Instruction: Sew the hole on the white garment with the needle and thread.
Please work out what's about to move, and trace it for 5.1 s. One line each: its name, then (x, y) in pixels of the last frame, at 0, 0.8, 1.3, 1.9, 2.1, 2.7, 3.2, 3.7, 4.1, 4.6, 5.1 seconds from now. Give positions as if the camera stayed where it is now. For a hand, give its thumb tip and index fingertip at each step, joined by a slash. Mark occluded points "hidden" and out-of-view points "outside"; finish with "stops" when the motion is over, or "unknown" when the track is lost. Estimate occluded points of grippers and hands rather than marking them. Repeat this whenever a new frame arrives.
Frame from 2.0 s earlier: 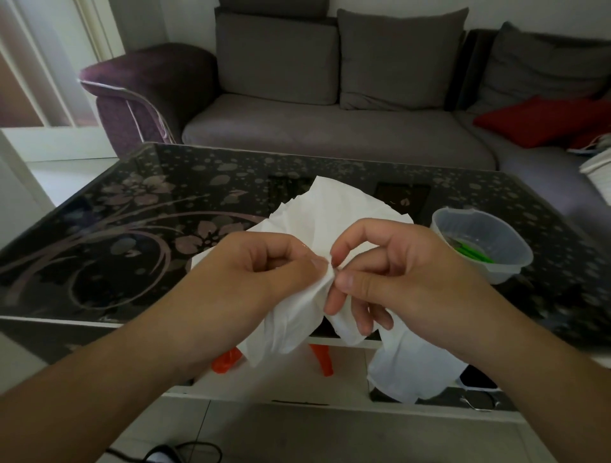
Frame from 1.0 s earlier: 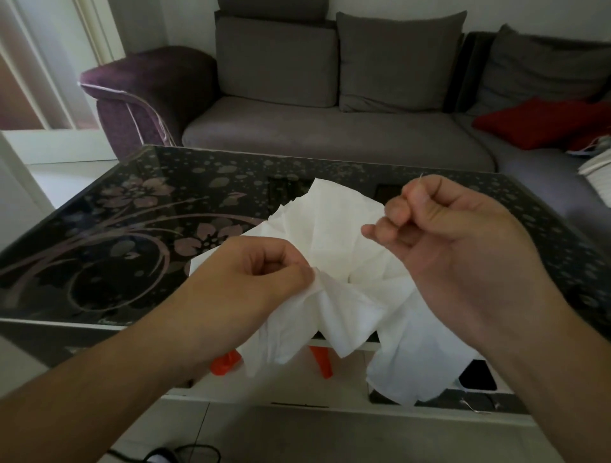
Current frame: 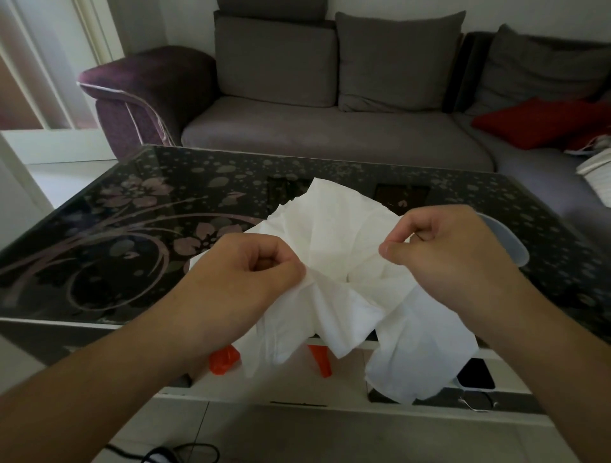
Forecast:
sewing needle with white thread: (420, 238) (459, 238) (351, 262) (365, 231) (355, 239) (331, 273) (330, 277) (330, 279) (331, 279) (328, 278) (325, 276)
left hand: (304, 261)/(311, 281) (302, 258)/(309, 279) (323, 273)/(335, 287) (316, 272)/(330, 280) (316, 270)/(330, 276) (316, 272)/(332, 278) (320, 275)/(333, 283) (319, 276)/(327, 284) (317, 272)/(322, 288) (321, 274)/(323, 291) (320, 275)/(328, 286)
right hand: (379, 243)/(383, 248) (445, 215)/(442, 226) (323, 277)/(313, 277) (358, 235)/(329, 244) (350, 251)/(321, 238) (329, 272)/(335, 284) (327, 274)/(315, 286) (330, 275)/(329, 292) (335, 278)/(333, 294) (332, 274)/(334, 291) (326, 265)/(329, 283)

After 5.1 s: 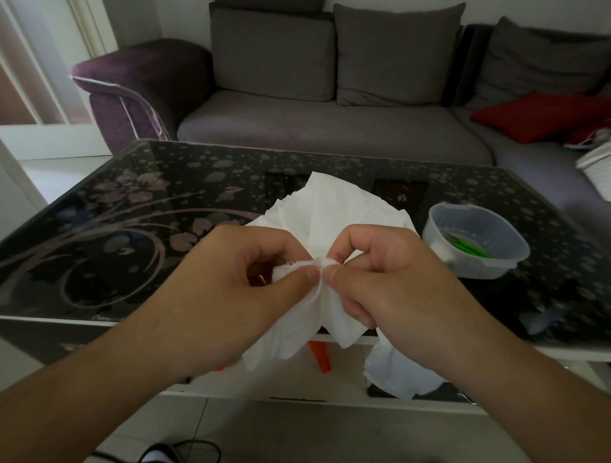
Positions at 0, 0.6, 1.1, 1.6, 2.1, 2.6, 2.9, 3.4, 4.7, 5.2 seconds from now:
white garment: (329, 277) (330, 276) (326, 275) (325, 275) (327, 272) (330, 264) (329, 270) (328, 273) (333, 275) (334, 276)
sewing needle with white thread: (323, 270) (327, 264) (327, 263) (327, 264) (321, 257) (327, 248) (324, 250) (321, 255) (388, 181) (372, 263)
left hand: (318, 269)/(326, 280) (318, 260)/(325, 276) (312, 256)/(324, 276) (311, 258)/(325, 279) (317, 261)/(325, 286) (307, 242)/(322, 261) (303, 239)/(319, 257) (307, 256)/(321, 277) (313, 270)/(322, 292) (303, 260)/(314, 282)
right hand: (323, 258)/(327, 278) (332, 266)/(328, 277) (335, 272)/(330, 280) (337, 274)/(326, 279) (320, 266)/(310, 268) (337, 255)/(325, 256) (338, 267)/(333, 280) (334, 263)/(330, 276) (381, 200)/(366, 210) (330, 278)/(343, 284)

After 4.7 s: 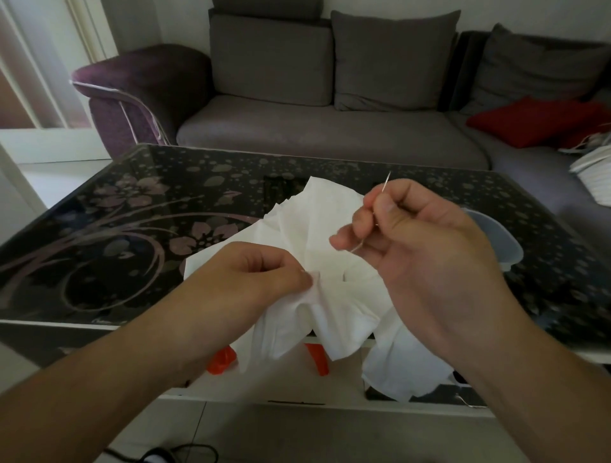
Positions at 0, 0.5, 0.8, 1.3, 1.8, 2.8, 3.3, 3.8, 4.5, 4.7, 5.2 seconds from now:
sewing needle with white thread: (384, 188) (368, 266) (391, 253) (404, 249) (374, 212) (353, 236) (329, 260) (325, 268) stops
left hand: (311, 273)/(320, 295) (301, 264)/(312, 286) (294, 259)/(306, 281) (295, 252)/(304, 272) (306, 261)/(321, 276) (306, 259)/(324, 268) (303, 260)/(324, 265) (309, 264)/(331, 272) (310, 267)/(321, 271) stops
right hand: (377, 206)/(362, 216) (328, 281)/(340, 287) (346, 267)/(360, 275) (366, 258)/(373, 262) (374, 225)/(352, 211) (351, 247)/(321, 240) (327, 262)/(330, 275) (325, 263)/(304, 260) (329, 271)/(325, 283) stops

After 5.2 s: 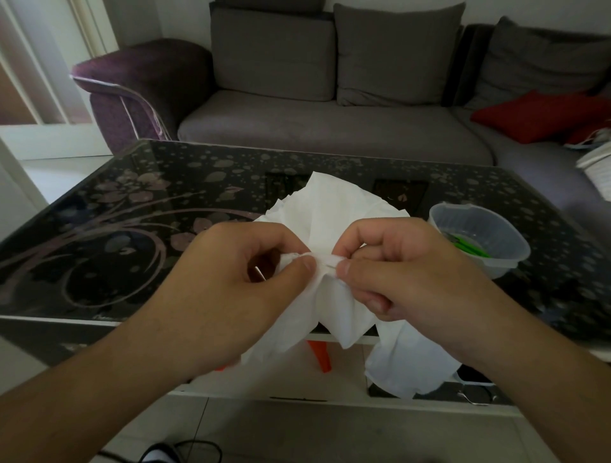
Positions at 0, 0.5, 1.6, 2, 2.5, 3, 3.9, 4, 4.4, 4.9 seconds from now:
sewing needle with white thread: (331, 266) (330, 266) (326, 265) (327, 262) (330, 263) (331, 264) (325, 256) (323, 253) (330, 245) (317, 244)
left hand: (315, 259)/(322, 268) (313, 259)/(321, 268) (319, 264)/(324, 270) (313, 259)/(321, 267) (311, 256)/(321, 264) (313, 256)/(323, 270) (320, 262)/(333, 276) (319, 261)/(334, 274) (305, 243)/(323, 258) (311, 250)/(328, 265)
right hand: (336, 267)/(330, 280) (336, 262)/(327, 279) (325, 256)/(317, 269) (329, 255)/(326, 272) (337, 260)/(324, 274) (340, 266)/(325, 276) (329, 263)/(319, 264) (326, 257)/(318, 259) (351, 251)/(335, 247) (342, 252)/(330, 252)

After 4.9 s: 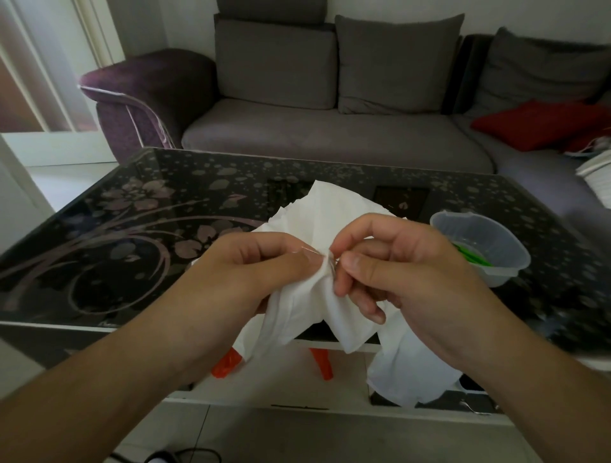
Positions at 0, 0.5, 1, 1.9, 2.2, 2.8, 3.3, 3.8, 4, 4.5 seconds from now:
sewing needle with white thread: (319, 253) (307, 259) (314, 258) (378, 192) (371, 207) (354, 235) (346, 251) (343, 263) (349, 257) (366, 242)
left hand: (313, 259)/(330, 274) (314, 266)/(331, 280) (317, 271)/(333, 288) (318, 256)/(332, 265) (324, 271)/(336, 276) (309, 271)/(339, 277) (313, 273)/(343, 276) (326, 273)/(338, 275) (334, 282)/(336, 280) (340, 281)/(332, 276)
right hand: (344, 261)/(332, 262) (335, 270)/(332, 273) (317, 271)/(311, 267) (368, 216)/(360, 220) (363, 232)/(358, 237) (355, 244)/(354, 252) (353, 254)/(354, 262) (335, 273)/(336, 285) (334, 267)/(333, 276) (343, 271)/(338, 276)

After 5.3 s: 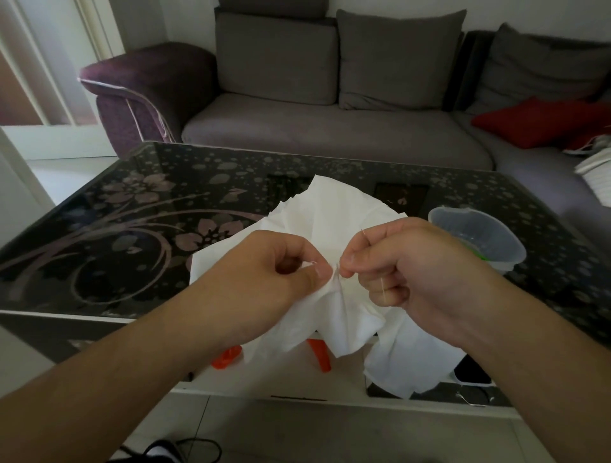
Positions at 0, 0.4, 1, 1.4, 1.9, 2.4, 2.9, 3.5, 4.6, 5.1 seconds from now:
sewing needle with white thread: (383, 287) (388, 290) (392, 291) (390, 283) (416, 165) (438, 153) (374, 182) (369, 198) (370, 241) (371, 247)
left hand: (330, 260)/(340, 274) (322, 263)/(333, 278) (330, 268)/(339, 280) (326, 268)/(337, 282) (320, 268)/(329, 286) (329, 279)/(337, 296) (341, 299)/(346, 301) (339, 311)/(348, 301) (313, 268)/(332, 264) (304, 253)/(318, 270)
right hand: (345, 271)/(341, 280) (344, 272)/(342, 288) (353, 277)/(352, 290) (348, 262)/(347, 278) (410, 178)/(379, 208) (426, 162)/(398, 192) (367, 186)/(344, 216) (358, 210)/(339, 228) (323, 266)/(319, 263) (335, 270)/(344, 279)

